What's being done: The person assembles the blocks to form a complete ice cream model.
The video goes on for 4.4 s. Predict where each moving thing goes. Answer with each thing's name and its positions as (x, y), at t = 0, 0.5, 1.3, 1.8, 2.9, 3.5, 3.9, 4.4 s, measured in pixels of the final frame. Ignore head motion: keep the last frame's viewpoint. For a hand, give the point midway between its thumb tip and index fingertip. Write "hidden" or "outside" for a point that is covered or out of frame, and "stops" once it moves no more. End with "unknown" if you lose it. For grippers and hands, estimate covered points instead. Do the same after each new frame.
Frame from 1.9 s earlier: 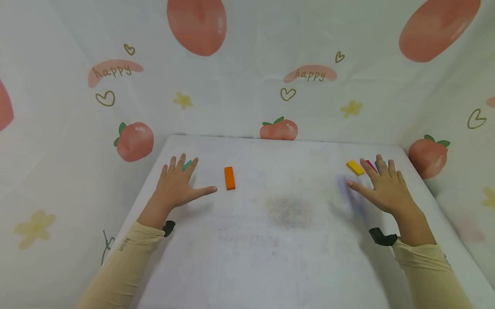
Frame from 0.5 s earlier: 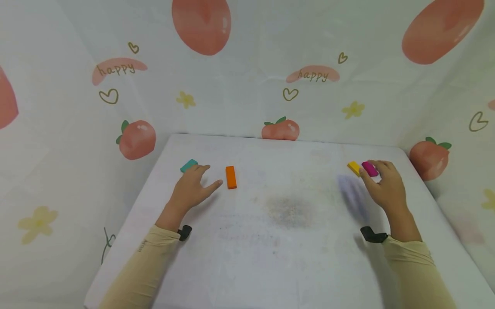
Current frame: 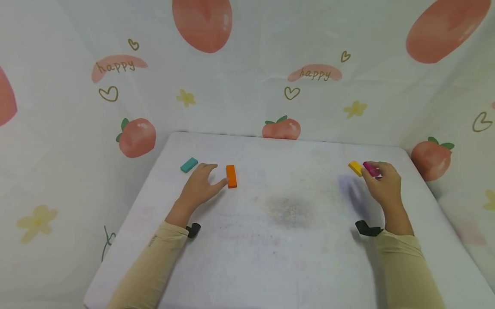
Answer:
left hand: (219, 174) (226, 173) (232, 173) (232, 174) (231, 177) (232, 179) (234, 181) (237, 185)
right hand: (366, 166) (365, 166) (361, 168) (361, 171) (362, 174) (358, 173) (356, 173) (351, 172)

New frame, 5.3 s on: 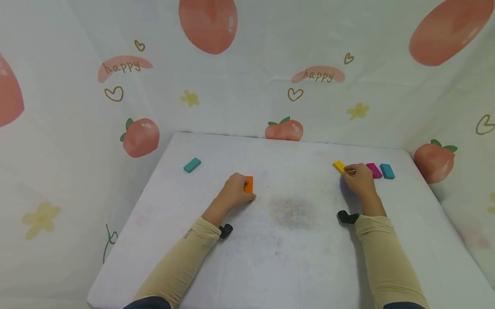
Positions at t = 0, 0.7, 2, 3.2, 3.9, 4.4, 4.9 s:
orange block: (248, 186) (253, 190) (260, 198) (264, 204) stops
yellow block: (340, 167) (332, 168) (317, 168) (294, 170) (282, 174) (275, 177) (273, 178)
left hand: (248, 191) (253, 196) (260, 205) (264, 212) (265, 206) (263, 180) (268, 177)
right hand: (345, 172) (336, 172) (321, 171) (298, 174) (287, 177) (279, 181) (276, 181)

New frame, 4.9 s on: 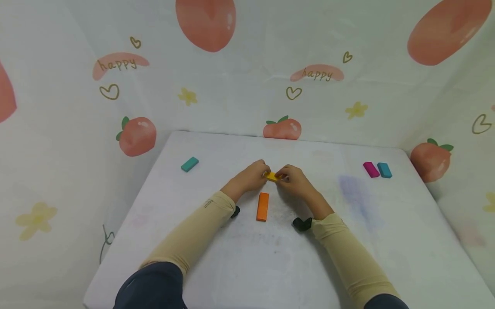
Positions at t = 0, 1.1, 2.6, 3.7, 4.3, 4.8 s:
yellow block: (271, 177) (269, 183) (265, 188) stops
left hand: (267, 176) (263, 182) (260, 188) stops
right hand: (275, 180) (271, 185) (269, 190) (271, 190) (337, 158) (372, 168)

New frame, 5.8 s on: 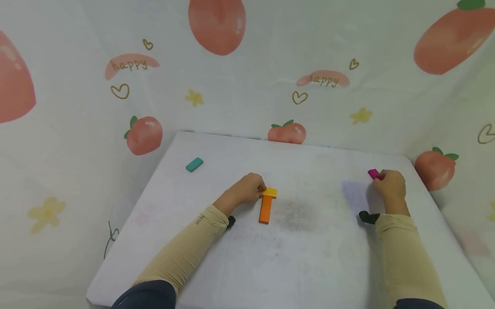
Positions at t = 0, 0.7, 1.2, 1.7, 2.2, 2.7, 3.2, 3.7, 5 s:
magenta block: (374, 174) (371, 174) (361, 172) (347, 169) (336, 168) (320, 166) (308, 167) (296, 169) (271, 178)
right hand: (380, 180) (375, 179) (365, 176) (351, 174) (339, 172) (323, 170) (310, 170) (298, 172) (273, 181)

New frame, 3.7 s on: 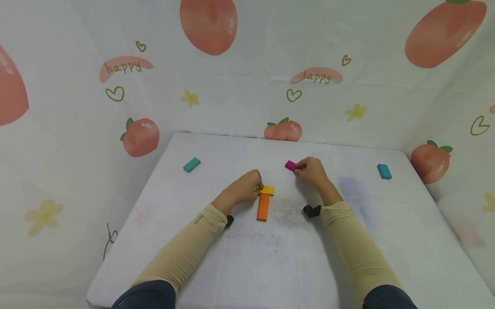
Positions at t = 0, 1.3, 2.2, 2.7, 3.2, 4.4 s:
magenta block: (292, 167) (267, 176) (267, 180) stops
right hand: (295, 169) (270, 179) (267, 183) stops

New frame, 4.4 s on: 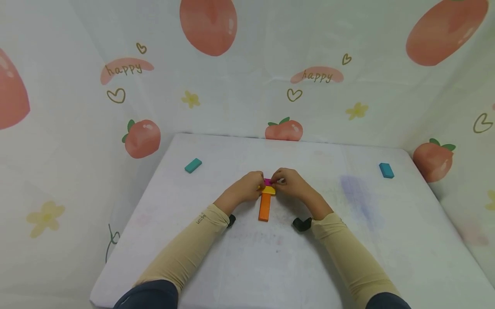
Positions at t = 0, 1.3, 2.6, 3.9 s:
right hand: (270, 185) (329, 167) (386, 170) (392, 176)

